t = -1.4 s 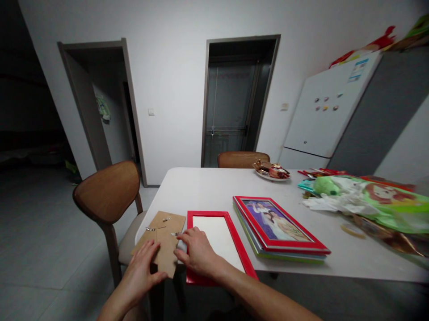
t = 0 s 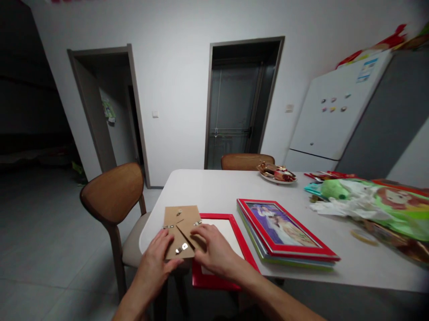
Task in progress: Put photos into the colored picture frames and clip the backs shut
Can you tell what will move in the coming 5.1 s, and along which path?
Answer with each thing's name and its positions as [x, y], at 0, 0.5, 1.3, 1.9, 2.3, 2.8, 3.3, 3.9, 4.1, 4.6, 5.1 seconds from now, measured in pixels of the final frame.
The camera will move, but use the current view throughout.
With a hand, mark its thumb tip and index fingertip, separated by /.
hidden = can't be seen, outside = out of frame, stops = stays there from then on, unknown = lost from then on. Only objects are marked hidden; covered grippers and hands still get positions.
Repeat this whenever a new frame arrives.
red picture frame (red-dress couple): [221, 246] [216, 243] [213, 239] [218, 242] [217, 239] [217, 240] [217, 243] [218, 244] [218, 245] [219, 246] [218, 249]
brown backing board with clips: [182, 232] [215, 241] [213, 238] [217, 241] [216, 237] [217, 238] [218, 241] [219, 242] [218, 242] [218, 245] [217, 248]
left hand: [177, 258]/[174, 238] [210, 268]/[209, 251] [209, 278]/[208, 253] [206, 276]/[209, 262] [205, 273]/[209, 257] [205, 274]/[209, 255] [207, 278]/[211, 263] [208, 279]/[211, 260] [208, 279]/[210, 260] [207, 281]/[211, 270] [211, 291]/[214, 267]
right hand: [199, 251]/[190, 236] [235, 260]/[224, 249] [229, 236]/[228, 238] [232, 239]/[232, 241] [216, 258]/[213, 259] [212, 253]/[206, 248] [201, 236]/[200, 242] [201, 236]/[202, 242] [205, 233]/[204, 236] [210, 222]/[211, 224] [211, 211]/[214, 219]

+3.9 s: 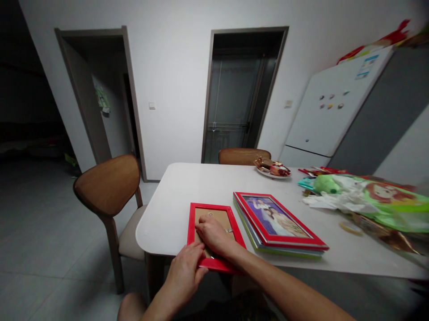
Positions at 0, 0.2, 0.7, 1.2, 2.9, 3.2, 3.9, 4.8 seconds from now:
red picture frame (red-dress couple): [214, 235] [214, 235] [215, 236] [214, 239] [257, 202] [218, 188] [227, 191] [227, 191]
photo of couple with red dress: hidden hidden hidden hidden [257, 200] [218, 187] [226, 188] [226, 188]
red picture frame with purple photo: [274, 218] [274, 218] [274, 218] [274, 218] [250, 225] [215, 209] [211, 189] [211, 189]
stack of blue and green picture frames: [274, 251] [274, 251] [274, 251] [274, 251] [265, 233] [221, 213] [228, 211] [228, 211]
left hand: [204, 268]/[207, 250] [204, 268]/[206, 250] [203, 269]/[206, 259] [207, 278]/[210, 256] unknown
right hand: [198, 227]/[198, 233] [202, 225]/[200, 227] [206, 214]/[207, 216] [208, 204]/[211, 211] [270, 215]/[263, 209] [229, 196]/[225, 193] [228, 176]/[235, 149] [223, 176]/[220, 198]

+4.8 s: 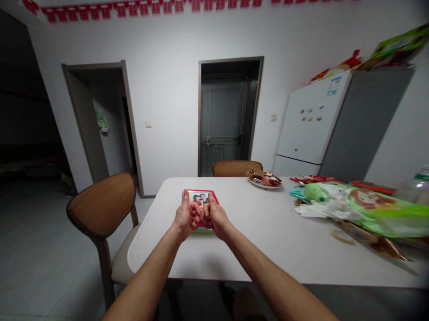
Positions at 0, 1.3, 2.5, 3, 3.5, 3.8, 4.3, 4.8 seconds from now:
red picture frame (red-dress couple): [202, 207] [224, 277] [210, 259] [208, 255] stops
brown backing board with clips: hidden [222, 273] [209, 258] [207, 253] stops
left hand: [186, 189]/[197, 211] outside/[256, 289] [202, 307]/[198, 274] [202, 301]/[202, 286] [200, 299]/[201, 270] [200, 302]/[201, 277] [198, 303]/[200, 276] [198, 303]/[199, 282]
right hand: [210, 193]/[208, 213] [252, 243]/[248, 228] [228, 252]/[220, 245] [224, 244]/[221, 243] [193, 249]/[193, 249] [194, 242]/[192, 242] [209, 278]/[203, 275] [201, 232]/[201, 231]

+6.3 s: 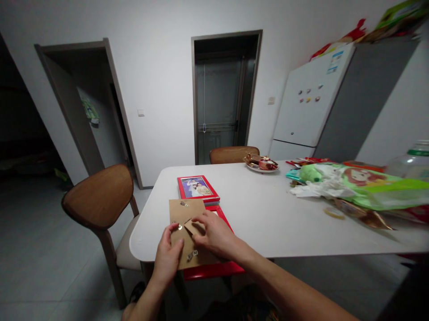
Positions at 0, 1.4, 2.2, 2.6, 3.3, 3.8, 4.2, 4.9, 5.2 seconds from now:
red picture frame (red-dress couple): [210, 241] [219, 237] [221, 241] [220, 241] [220, 241] [220, 241] [217, 240] stops
photo of couple with red dress: [213, 216] [185, 230] [187, 241] [184, 234] [223, 235] [222, 237] [218, 238] stops
brown backing board with clips: [190, 234] [153, 242] [153, 242] [153, 242] [153, 242] [153, 242] [153, 242] [158, 242] [158, 238]
left hand: [183, 238]/[177, 226] [180, 241]/[176, 223] [174, 263]/[172, 247] [181, 258]/[189, 235] [201, 253]/[194, 233] [211, 280]/[210, 255] [212, 279]/[215, 265] [156, 273]/[158, 247] [149, 266]/[152, 247]
right hand: [196, 233]/[194, 222] [234, 225]/[230, 209] [231, 228]/[228, 219] [196, 227]/[196, 211] [231, 219]/[224, 207] [232, 220]/[222, 211] [227, 220]/[223, 219] [181, 250]/[179, 239] [166, 269]/[165, 247]

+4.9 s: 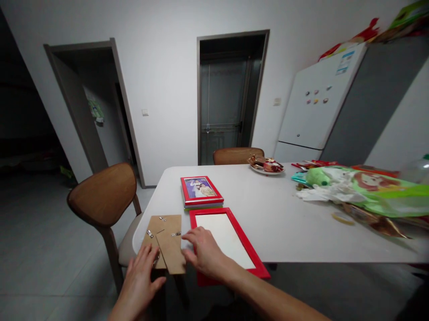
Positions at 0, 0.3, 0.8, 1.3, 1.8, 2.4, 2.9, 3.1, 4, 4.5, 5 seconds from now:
red picture frame (red-dress couple): [221, 243] [221, 243] [221, 243] [221, 243] [221, 243] [214, 238] [212, 237] stops
brown backing board with clips: [162, 242] [161, 238] [210, 239] [220, 241] [222, 241] [213, 237] stops
left hand: [159, 273]/[161, 247] [152, 265]/[155, 247] [209, 267]/[210, 245] [219, 273]/[215, 248] [219, 275]/[213, 249] [212, 280]/[212, 267] [212, 276]/[210, 263] [213, 275]/[211, 261] [211, 272]/[210, 256] [210, 273]/[209, 253] [207, 276]/[206, 250]
right hand: [184, 251]/[182, 240] [169, 269]/[168, 247] [240, 257]/[224, 239] [242, 260]/[229, 245] [243, 262]/[232, 246] [230, 253]/[223, 242] [226, 235]/[226, 233] [225, 234]/[226, 234] [223, 240]/[221, 235] [216, 269]/[210, 261] [209, 246]/[202, 241]

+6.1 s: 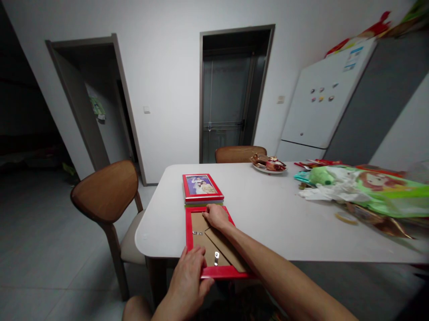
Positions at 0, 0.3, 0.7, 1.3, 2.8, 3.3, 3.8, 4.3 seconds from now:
red picture frame (red-dress couple): [214, 240] [217, 243] [216, 237] [220, 228] [277, 221] stops
brown backing board with clips: [212, 239] [215, 242] [216, 236] [220, 226] hidden hidden hidden hidden
red picture frame with purple photo: [201, 186] [201, 186] [201, 186] [201, 186] [201, 186] [203, 202] [224, 223] [212, 237]
left hand: [208, 282]/[208, 259] [212, 287]/[215, 263] [232, 270]/[239, 259] [230, 249]/[238, 228] [208, 211]/[205, 207] [196, 208]/[196, 207] [227, 258]/[233, 237] [224, 276]/[229, 261]
right hand: [205, 213]/[207, 214] [208, 214]/[210, 216] [236, 213]/[231, 214] [251, 236]/[247, 242] [217, 206]/[214, 195] [201, 223]/[199, 216] [241, 212]/[241, 198] [234, 236]/[227, 219]

